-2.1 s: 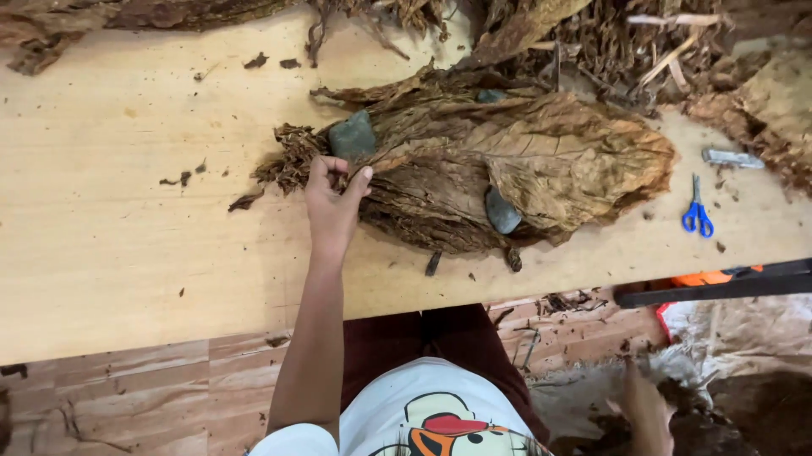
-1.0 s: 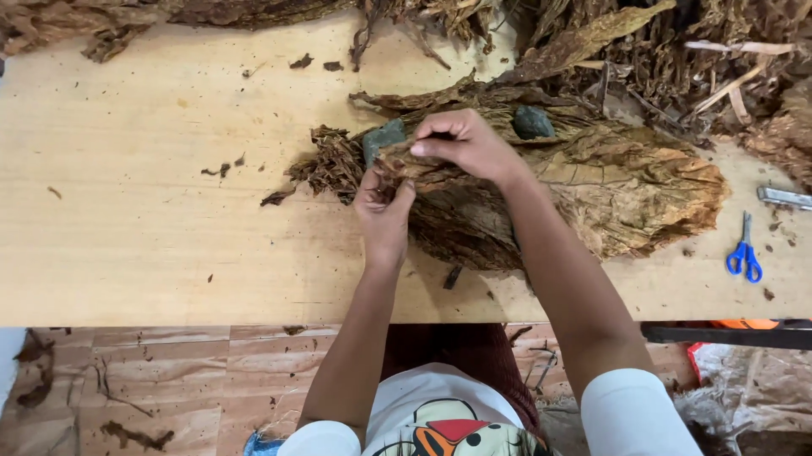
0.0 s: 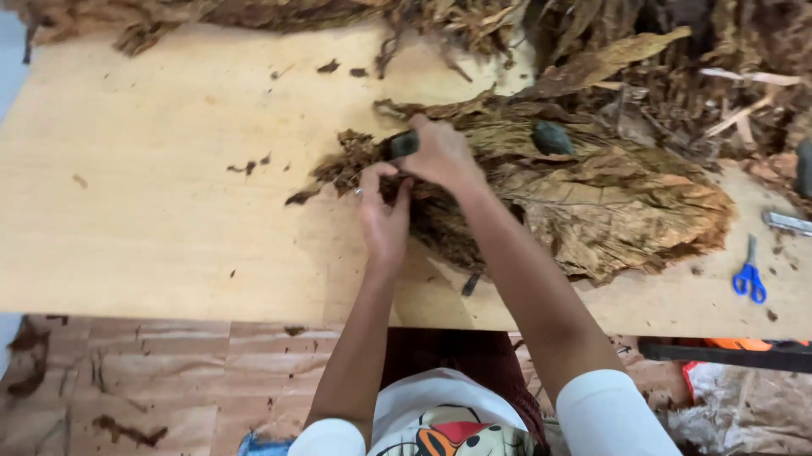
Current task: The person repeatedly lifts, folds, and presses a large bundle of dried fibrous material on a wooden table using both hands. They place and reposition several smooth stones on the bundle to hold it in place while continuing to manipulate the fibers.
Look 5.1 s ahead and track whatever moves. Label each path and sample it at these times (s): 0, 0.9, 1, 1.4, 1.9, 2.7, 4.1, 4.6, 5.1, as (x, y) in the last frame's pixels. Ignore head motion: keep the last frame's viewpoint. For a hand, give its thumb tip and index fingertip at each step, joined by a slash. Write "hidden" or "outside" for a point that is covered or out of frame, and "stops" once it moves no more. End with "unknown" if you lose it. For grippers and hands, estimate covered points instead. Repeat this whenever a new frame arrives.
large dried tobacco leaf: (441, 209) (449, 209) (450, 207) (456, 200) (484, 196) (490, 180) (503, 193) (514, 198) (531, 210)
left hand: (410, 181)/(401, 171) (398, 173)/(393, 138) (396, 177)/(389, 140) (380, 173)/(379, 126) (453, 181)/(466, 164) (474, 205)/(480, 186) (481, 90)/(495, 133) (506, 159)/(504, 144) (507, 179)/(501, 147)
right hand: (397, 165)/(405, 134) (394, 157)/(417, 123) (400, 152)/(424, 117) (382, 166)/(414, 118) (469, 143)/(474, 131) (472, 124)/(487, 119) (450, 206)/(449, 215) (434, 263)/(436, 239) (541, 252)/(536, 238)

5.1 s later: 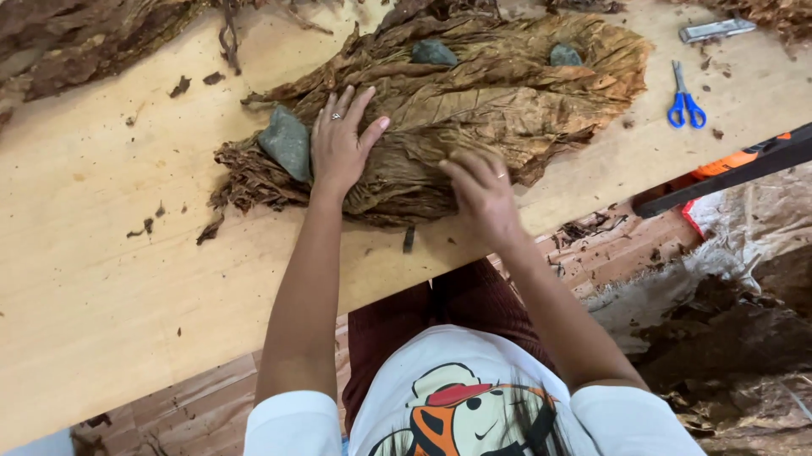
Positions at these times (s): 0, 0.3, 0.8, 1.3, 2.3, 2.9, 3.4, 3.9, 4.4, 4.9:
oval gray stone: hidden hidden hidden hidden hidden (467, 161) (462, 156) (501, 102) (469, 87) (464, 97)
large dried tobacco leaf: (425, 142) (433, 136) (459, 142) (479, 128) (461, 103) (470, 91) (447, 91) (446, 91) (430, 91) (420, 115)
left hand: (388, 122)/(372, 91) (393, 120)/(375, 94) (408, 121)/(373, 90) (437, 151)/(453, 131) (463, 167)/(445, 91) (478, 168)/(469, 111) (453, 142)/(449, 115) (448, 152)/(464, 122) (438, 160)/(450, 147) (432, 200)/(442, 194)
right hand: (450, 180)/(439, 168) (451, 171)/(448, 166) (427, 213)/(423, 199) (471, 198)/(467, 178) (458, 30)/(462, 18) (489, 139)/(488, 132) (445, 179)/(467, 128) (491, 103)/(493, 74) (459, 71)/(465, 79) (456, 89)/(465, 71)

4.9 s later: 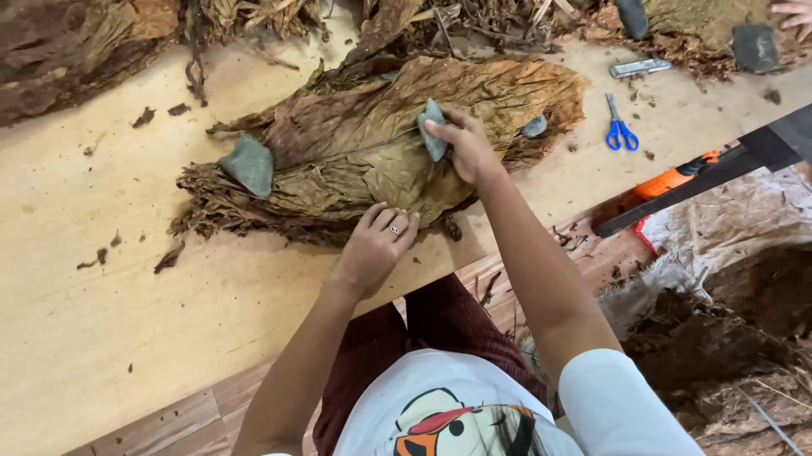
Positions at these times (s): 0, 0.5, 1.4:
oval gray stone: (434, 129) (416, 188) (418, 191)
left hand: (409, 226)/(417, 220) (417, 236)/(418, 233) (304, 243)/(302, 231)
right hand: (426, 122)/(434, 107) (409, 200)/(424, 158) (331, 251)/(315, 222)

